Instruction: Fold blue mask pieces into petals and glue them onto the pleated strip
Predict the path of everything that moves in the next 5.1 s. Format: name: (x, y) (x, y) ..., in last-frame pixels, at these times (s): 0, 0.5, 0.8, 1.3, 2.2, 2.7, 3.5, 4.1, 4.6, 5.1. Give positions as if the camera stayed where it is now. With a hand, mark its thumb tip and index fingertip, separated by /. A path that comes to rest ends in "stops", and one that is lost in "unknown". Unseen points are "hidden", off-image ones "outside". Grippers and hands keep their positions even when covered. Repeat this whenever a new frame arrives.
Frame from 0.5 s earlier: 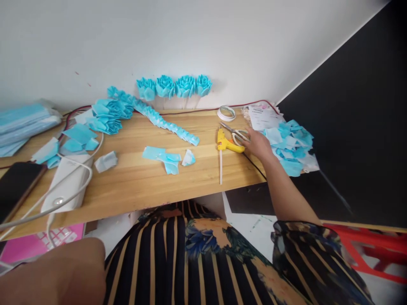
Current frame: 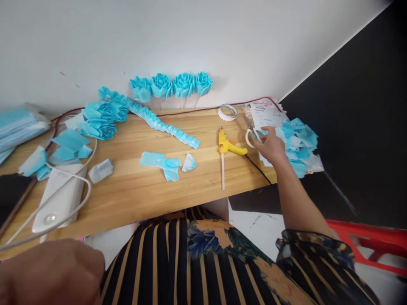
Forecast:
white-handled scissors: (252, 131) (243, 127) stops
yellow hot glue gun: (226, 146) (226, 146) (228, 146) (236, 145) (233, 143) stops
white and blue folded mask piece: (189, 163) (189, 163) (189, 163) (189, 163) (180, 165) (167, 166) (137, 181) (147, 165) stops
blue and white square mask piece: (173, 163) (173, 163) (173, 163) (173, 163) hidden hidden (146, 163) (162, 157) (161, 159) (193, 169)
right hand: (251, 141)/(261, 130) (245, 132)/(245, 124) (239, 151)/(237, 136) (250, 151)/(243, 136) (180, 159)/(181, 156) (174, 168)/(167, 147) (162, 169)/(155, 152) (170, 163)/(165, 143) (168, 169)/(163, 144) (202, 167)/(198, 150)

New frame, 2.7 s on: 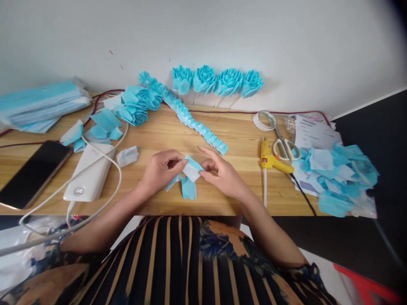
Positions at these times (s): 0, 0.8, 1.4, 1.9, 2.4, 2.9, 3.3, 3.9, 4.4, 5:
white and blue folded mask piece: (192, 169) (163, 179) (175, 165) (178, 166) (177, 164) (182, 166) (177, 165) (188, 174) (182, 168) (182, 168)
blue and white square mask piece: hidden (176, 164) (191, 159) (191, 162) (219, 178) (217, 177) stops
left hand: (187, 160)/(184, 168) (163, 151)/(167, 154) (166, 159)/(164, 150) (181, 166)/(182, 167) (170, 158)/(167, 166) (175, 160)/(171, 169) (170, 158)/(168, 166) (183, 169)/(179, 177) (160, 172)/(151, 182) (166, 169)/(167, 168)
right hand: (199, 172)/(195, 147) (188, 171)/(184, 151) (196, 166)/(194, 143) (193, 171)/(193, 144) (228, 178)/(226, 157) (190, 179)/(187, 150) (215, 171)/(213, 155) (197, 170)/(189, 156) (230, 165)/(225, 156) (200, 186)/(200, 184)

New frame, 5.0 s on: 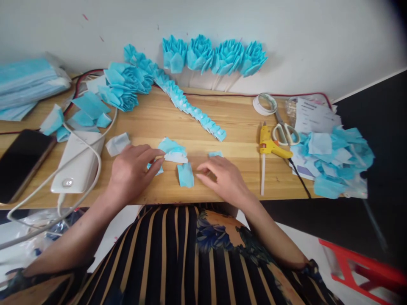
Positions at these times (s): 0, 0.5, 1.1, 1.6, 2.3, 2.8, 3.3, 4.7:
white and blue folded mask piece: (176, 156) (176, 156) (176, 156) (176, 156) (176, 156) (179, 161) (216, 184) (216, 184)
blue and white square mask piece: (216, 155) (216, 155) (216, 155) (211, 163) (190, 173) stops
blue and white rectangular mask piece: (186, 175) (194, 174) (186, 185) (188, 172) (160, 180) (170, 192) (172, 190) hidden
flat blue rectangular mask piece: (170, 147) (170, 147) (170, 147) (170, 147) (170, 147) (170, 147) (170, 147) (206, 180)
left hand: (161, 157)/(162, 156) (171, 162)/(174, 163) (182, 172)/(180, 180) (187, 169)/(189, 160) (148, 177)/(157, 176) (176, 164)/(176, 158) (164, 197)/(173, 199) (196, 186)/(192, 190)
right hand: (198, 174)/(198, 172) (200, 171)/(193, 162) (229, 166)/(222, 154) (218, 163)/(217, 165) (196, 154)/(192, 150) (190, 158)/(182, 150) (212, 158)/(207, 153) (205, 175)/(199, 149)

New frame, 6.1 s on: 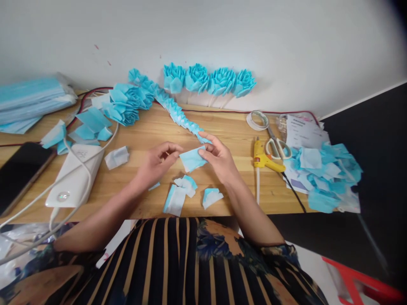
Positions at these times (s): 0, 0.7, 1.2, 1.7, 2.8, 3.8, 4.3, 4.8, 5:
white and blue folded mask piece: (212, 197) (212, 197) (212, 197) (212, 197) (210, 198) (187, 186) (203, 184) stops
flat blue rectangular mask piece: (193, 159) (184, 158) (182, 157) (182, 156) (197, 173) (172, 169) stops
left hand: (180, 154)/(182, 157) (184, 159)/(184, 163) (180, 157)/(176, 164) (181, 158)/(180, 164) (174, 182)/(180, 175) (157, 183)/(162, 160) (163, 174)/(170, 158) (155, 136)/(164, 119) (129, 78)/(132, 63)
right hand: (198, 150)/(196, 133) (196, 155)/(193, 135) (195, 150)/(190, 132) (187, 163)/(190, 130) (216, 191)/(220, 163) (192, 187)/(181, 160) (208, 183)/(199, 163) (223, 170)/(219, 157) (228, 170)/(227, 158)

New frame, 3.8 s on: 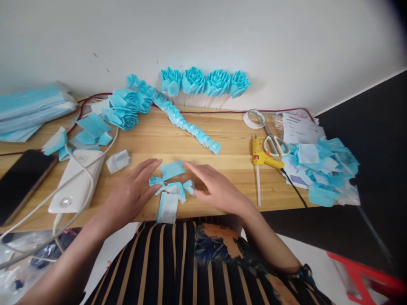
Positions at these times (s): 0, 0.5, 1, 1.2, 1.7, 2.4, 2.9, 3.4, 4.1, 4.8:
white and blue folded mask piece: (188, 186) (205, 184) stops
left hand: (158, 184)/(162, 161) (164, 175)/(170, 159) (155, 138)/(163, 120) (127, 83)/(130, 68) unknown
right hand: (194, 186)/(182, 161) (209, 182)/(200, 162) (223, 168)/(218, 155) (228, 168)/(227, 156) stops

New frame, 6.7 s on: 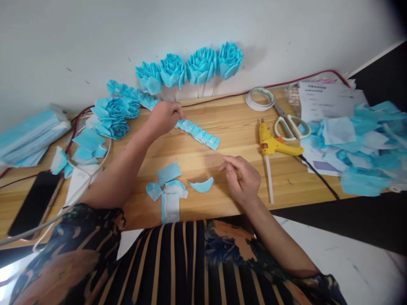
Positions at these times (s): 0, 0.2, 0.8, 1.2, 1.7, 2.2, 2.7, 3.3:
left hand: (175, 116)/(182, 121) (179, 119)/(185, 124) (190, 122)/(196, 128) (194, 124)/(201, 130) (204, 129)/(214, 130) (200, 126)/(217, 122) (182, 150)/(194, 154) (148, 174)/(159, 164)
right hand: (228, 166)/(220, 158) (228, 166)/(219, 159) (229, 167)/(219, 158) (229, 167)/(219, 159) (229, 167)/(219, 159) (229, 167)/(218, 159) (230, 167)/(224, 175) (217, 181)/(209, 179)

